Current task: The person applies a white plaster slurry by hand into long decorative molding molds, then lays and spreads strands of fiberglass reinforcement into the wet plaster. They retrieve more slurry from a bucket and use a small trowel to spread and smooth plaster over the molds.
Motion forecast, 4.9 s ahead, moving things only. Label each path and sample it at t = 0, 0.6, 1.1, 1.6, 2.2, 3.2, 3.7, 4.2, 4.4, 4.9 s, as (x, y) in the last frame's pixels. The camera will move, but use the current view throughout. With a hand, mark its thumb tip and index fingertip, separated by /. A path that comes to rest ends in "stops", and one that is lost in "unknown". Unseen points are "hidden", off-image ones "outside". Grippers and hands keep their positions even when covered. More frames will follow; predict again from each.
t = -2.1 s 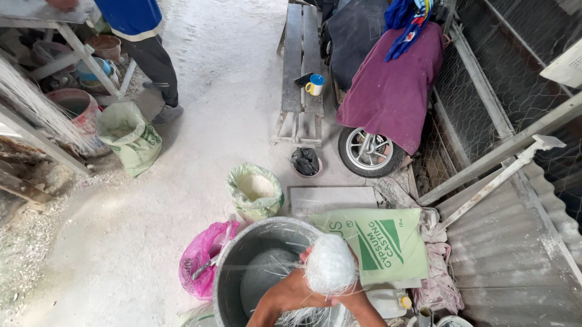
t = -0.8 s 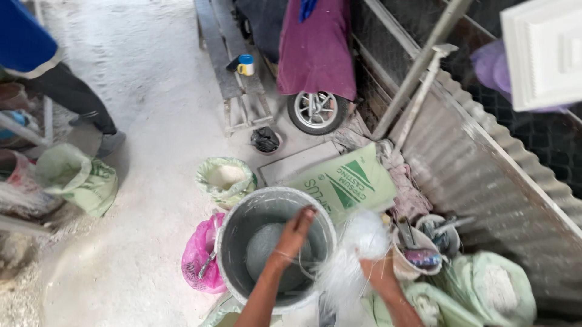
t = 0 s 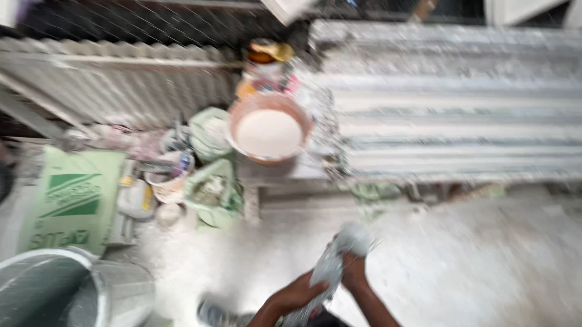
bundle of white fiberglass strands: (338, 254) (461, 120) (461, 127) (500, 105) (511, 98) (527, 94) (547, 87) (530, 119) (579, 108) outside
left hand: (325, 284)/(328, 276) (360, 136)/(358, 136) (362, 114)/(364, 106) (332, 132)/(330, 127) (358, 133)/(353, 136) (402, 134)/(402, 134) (434, 130)/(433, 130) (459, 136)/(462, 136) (426, 139)/(421, 134) (449, 135)/(443, 135)
right hand: (341, 242)/(339, 236) (462, 115)/(470, 110) (472, 119)/(467, 114) (509, 97)/(507, 94) (526, 90)/(524, 88) (537, 90)/(524, 92) (536, 91)/(548, 81) (531, 119)/(524, 118) outside/(579, 112) outside

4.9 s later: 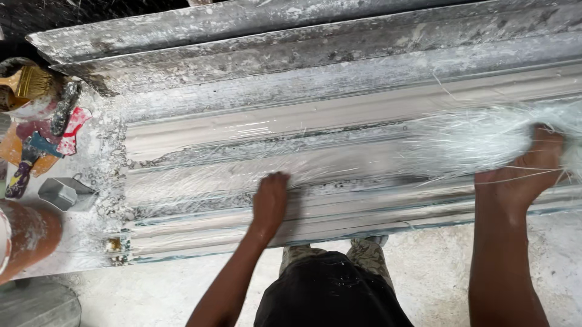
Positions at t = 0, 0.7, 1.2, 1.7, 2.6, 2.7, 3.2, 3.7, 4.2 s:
bundle of white fiberglass strands: (514, 132) (522, 131) (566, 125) outside outside outside outside outside outside
left hand: (288, 179)/(283, 177) (359, 176)/(347, 165) (367, 161)/(357, 152) (388, 161)/(375, 153) (447, 154)/(450, 150) (434, 154)/(434, 149) (469, 156)/(466, 156) (525, 153)/(520, 153) (544, 149)/(541, 149)
right hand: (533, 146)/(513, 136) (512, 133)/(504, 132) (564, 122)/(560, 117) outside/(581, 132) outside outside outside outside outside

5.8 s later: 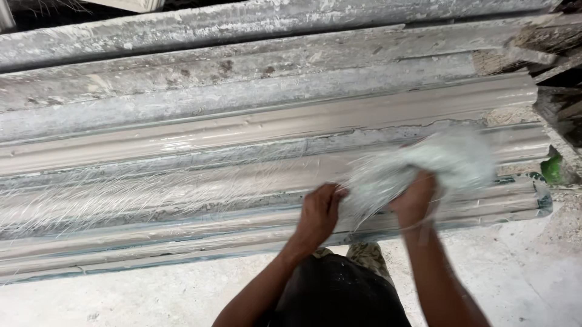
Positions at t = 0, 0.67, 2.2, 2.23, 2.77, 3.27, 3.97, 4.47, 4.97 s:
bundle of white fiberglass strands: (420, 163) (525, 119) (559, 138) (569, 134) outside outside outside outside outside
left hand: (336, 192)/(338, 189) (350, 176)/(353, 176) (488, 166)/(480, 170) (489, 166)/(483, 170) (522, 165)/(512, 163) (545, 159)/(522, 158) outside/(576, 149) (548, 148)/(526, 135) (409, 155)/(410, 151)
right hand: (406, 167)/(413, 161) (527, 123)/(510, 120) (542, 139)/(544, 141) (550, 137)/(552, 139) outside outside outside outside unknown

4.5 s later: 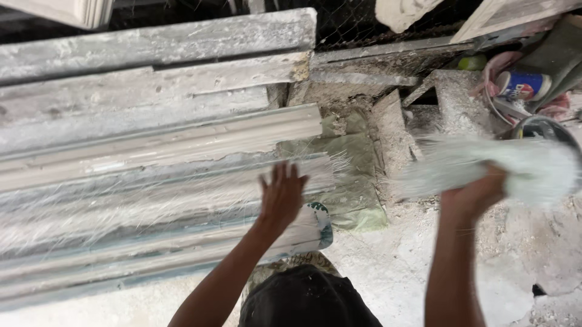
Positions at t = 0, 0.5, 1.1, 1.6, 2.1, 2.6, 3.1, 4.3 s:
bundle of white fiberglass strands: (491, 166) (325, 171) (80, 177) outside outside outside outside outside
left hand: (307, 181)/(295, 168) (184, 193)/(194, 188) outside/(2, 206) outside outside outside outside outside

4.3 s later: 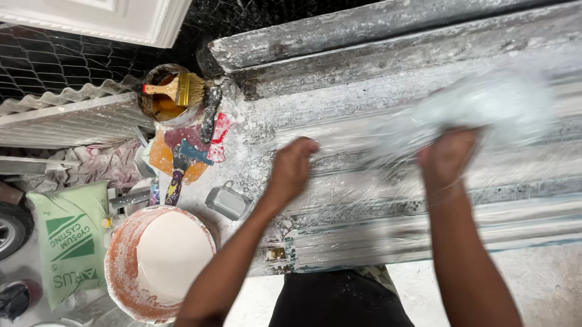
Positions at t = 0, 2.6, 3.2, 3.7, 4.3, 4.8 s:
bundle of white fiberglass strands: (468, 109) outside outside outside outside outside
left hand: (312, 149)/(321, 151) (435, 133)/(432, 131) (476, 115)/(457, 115) (541, 106)/(536, 106) outside outside
right hand: (468, 121)/(468, 100) outside outside outside outside outside

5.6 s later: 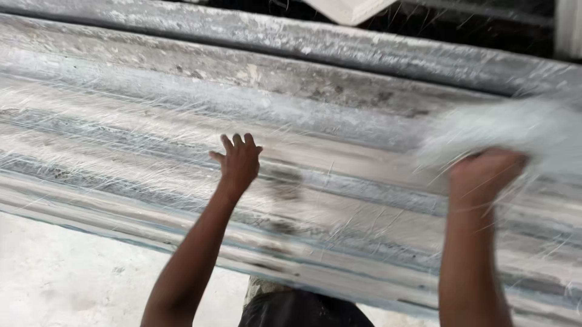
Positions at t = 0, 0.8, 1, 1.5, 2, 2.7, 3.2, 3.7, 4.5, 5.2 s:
bundle of white fiberglass strands: (505, 134) (434, 169) (553, 179) (522, 186) (545, 199) outside outside outside outside outside
left hand: (263, 140)/(259, 129) (355, 176)/(352, 169) (354, 172)/(359, 170) (404, 193)/(400, 197) (496, 215)/(489, 217) (502, 208)/(499, 216) (551, 230)/(546, 220) outside outside outside
right hand: (447, 148)/(453, 157) (425, 184)/(434, 176) (504, 190)/(519, 186) (494, 199)/(502, 195) (516, 207)/(514, 199) outside outside outside outside outside

